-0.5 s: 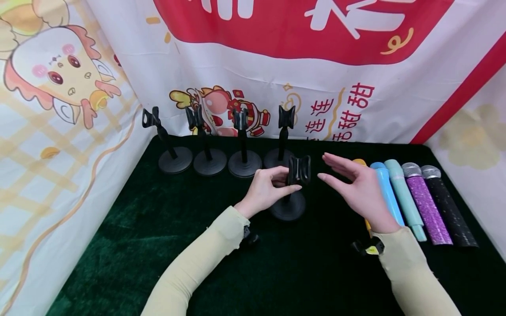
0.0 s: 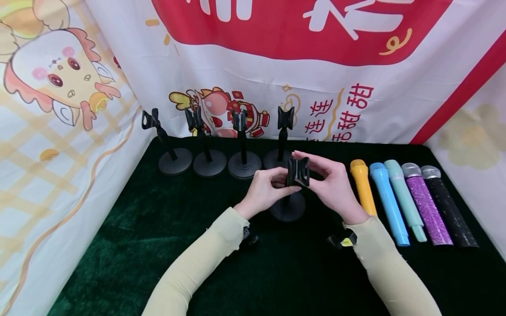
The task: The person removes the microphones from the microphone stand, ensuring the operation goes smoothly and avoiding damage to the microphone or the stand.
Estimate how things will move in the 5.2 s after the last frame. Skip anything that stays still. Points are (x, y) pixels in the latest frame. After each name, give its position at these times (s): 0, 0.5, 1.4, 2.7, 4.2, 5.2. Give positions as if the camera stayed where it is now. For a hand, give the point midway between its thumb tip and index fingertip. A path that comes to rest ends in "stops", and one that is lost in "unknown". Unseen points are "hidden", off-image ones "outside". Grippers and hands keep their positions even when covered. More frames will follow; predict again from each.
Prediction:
black desktop microphone stand: (293, 190) (292, 190) (292, 190) (292, 190) (292, 193) (305, 178)
left hand: (293, 180) (293, 180) (293, 181) (293, 181) (289, 191) (302, 176)
right hand: (293, 163) (289, 163) (288, 163) (286, 166) (286, 170) (338, 173)

